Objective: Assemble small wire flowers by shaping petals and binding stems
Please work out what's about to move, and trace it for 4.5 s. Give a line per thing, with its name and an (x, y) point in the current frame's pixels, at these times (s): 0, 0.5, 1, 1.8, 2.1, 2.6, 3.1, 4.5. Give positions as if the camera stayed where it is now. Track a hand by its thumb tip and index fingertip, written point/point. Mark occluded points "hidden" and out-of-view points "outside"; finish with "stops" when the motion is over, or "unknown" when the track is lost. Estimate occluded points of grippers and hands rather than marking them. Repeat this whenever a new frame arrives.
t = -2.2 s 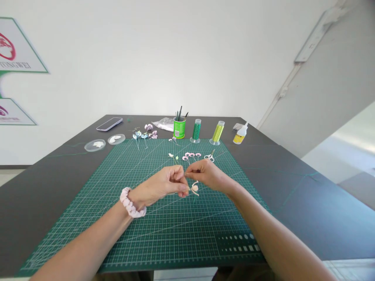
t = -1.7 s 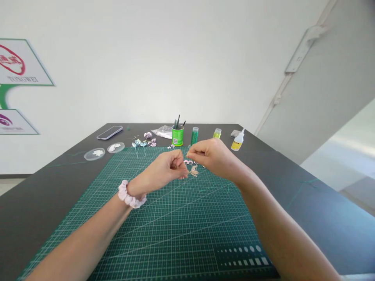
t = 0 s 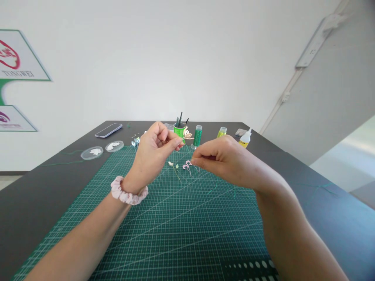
peach wire flower: (187, 135) (186, 134) (186, 133) (195, 140) (202, 153) (204, 170) (199, 165) (196, 161)
thin green thread: (189, 154) (190, 152) (192, 152) (193, 150) (193, 153) (194, 160) (192, 155) (193, 154)
left hand: (182, 140)/(162, 140) (180, 140)/(161, 141) (181, 140)/(162, 141) (189, 145)/(172, 146) (197, 157)/(175, 153) (197, 169)/(179, 159) (190, 164)/(177, 158) (187, 162)/(173, 156)
right hand: (192, 160)/(206, 173) (195, 157)/(210, 171) (195, 155)/(210, 166) (192, 150)/(205, 159) (192, 152)/(199, 159) (193, 154)/(198, 163) (194, 151)/(201, 163) (198, 149)/(206, 163)

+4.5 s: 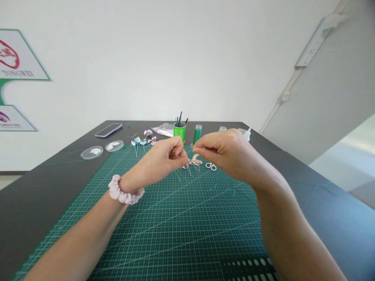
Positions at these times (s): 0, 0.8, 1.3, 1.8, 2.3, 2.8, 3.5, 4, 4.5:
peach wire flower: (196, 160) (190, 148) (188, 137) (188, 134) (187, 133) (191, 136) (201, 162) (199, 168) (196, 161)
left hand: (187, 161)/(172, 155) (184, 152)/(173, 149) (182, 141)/(181, 139) (182, 140)/(170, 139) (181, 140)/(168, 141) (185, 143)/(171, 143) (195, 163)/(176, 156) (193, 166)/(177, 160) (185, 161)/(174, 156)
right hand: (197, 148)/(205, 162) (199, 151)/(211, 167) (198, 153)/(207, 166) (197, 153)/(206, 167) (196, 152)/(207, 164) (192, 151)/(199, 159) (192, 153)/(193, 159) (192, 153)/(196, 162) (198, 149)/(204, 163)

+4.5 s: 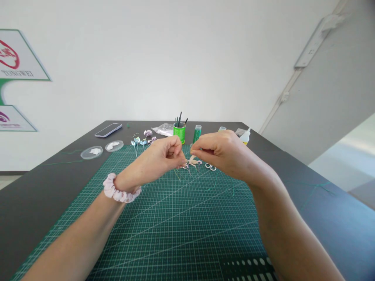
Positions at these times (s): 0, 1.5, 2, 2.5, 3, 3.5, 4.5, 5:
peach wire flower: (195, 161) (188, 140) (189, 137) (195, 145) (200, 165) (197, 166) (188, 144) (186, 137)
left hand: (184, 161)/(172, 155) (181, 142)/(166, 142) (181, 143)/(165, 142) (189, 150)/(171, 147) (193, 165)/(173, 156) (187, 164)/(174, 158) (178, 147)/(167, 146) (179, 141)/(163, 141)
right hand: (196, 149)/(202, 162) (194, 155)/(202, 169) (189, 152)/(200, 163) (183, 151)/(204, 158) (190, 157)/(192, 164) (192, 150)/(198, 162) (193, 150)/(211, 167) (193, 156)/(203, 172)

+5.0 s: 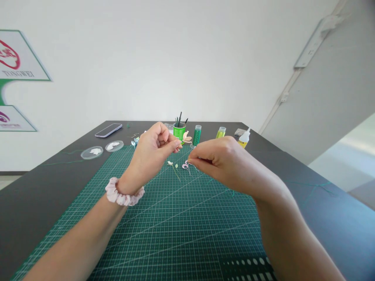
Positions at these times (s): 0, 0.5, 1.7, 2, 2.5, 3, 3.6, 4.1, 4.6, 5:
peach wire flower: (187, 138) (187, 137) (188, 136) (192, 141) (200, 156) (202, 174) (196, 167) (193, 160) (191, 150) (189, 143)
left hand: (179, 143)/(164, 142) (180, 141)/(163, 142) (183, 143)/(166, 144) (187, 148)/(169, 146) (193, 162)/(175, 156) (193, 173)/(178, 162) (187, 167)/(174, 160) (182, 160)/(170, 154) (182, 152)/(167, 149) (183, 146)/(166, 145)
right hand: (194, 158)/(204, 173) (194, 159)/(203, 173) (191, 158)/(199, 167) (191, 156)/(201, 164) (193, 156)/(198, 164) (190, 155)/(195, 164) (193, 153)/(209, 167) (199, 153)/(213, 168) (195, 159)/(212, 174) (196, 163)/(211, 179)

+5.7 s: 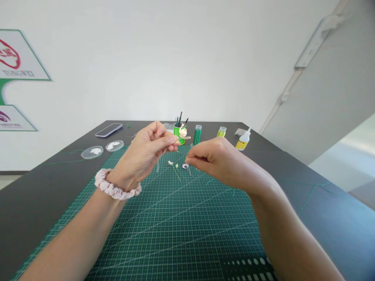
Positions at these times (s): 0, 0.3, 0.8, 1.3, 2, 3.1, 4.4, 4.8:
peach wire flower: (183, 133) (177, 125) (177, 123) (177, 124) (176, 128) (174, 124) (180, 127) (182, 126)
thin green thread: (183, 155) (179, 149) (180, 153) (182, 155) (191, 136) (179, 138) hidden hidden
left hand: (178, 139)/(160, 138) (173, 132)/(156, 135) (174, 131)/(157, 131) (176, 131)/(161, 130) (176, 134)/(162, 135) (173, 131)/(160, 132) (176, 133)/(166, 136) (176, 134)/(173, 135)
right hand: (190, 158)/(202, 172) (186, 153)/(190, 166) (184, 155)/(194, 166) (184, 158)/(189, 167) (193, 136)/(194, 135) (179, 136)/(183, 143) (182, 132)/(188, 139) (181, 132)/(186, 139)

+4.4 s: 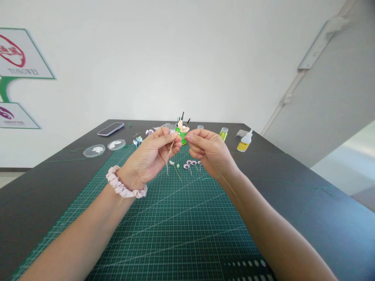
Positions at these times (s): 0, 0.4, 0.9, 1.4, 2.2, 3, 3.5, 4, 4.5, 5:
left hand: (179, 134)/(169, 137) (179, 135)/(176, 136) (177, 135)/(175, 135) (178, 136)/(176, 137) (180, 137)/(180, 137) (178, 138)/(176, 134) (178, 140)/(176, 132) (179, 139)/(179, 135) (181, 141)/(182, 138) (182, 143)/(185, 140)
right hand: (184, 134)/(191, 140) (184, 134)/(189, 140) (183, 133)/(188, 139) (183, 133)/(188, 140) (183, 132)/(188, 139) (183, 132)/(187, 138) (182, 133)/(185, 138) (180, 136)/(187, 140) (180, 138)/(182, 142) (181, 136)/(186, 144)

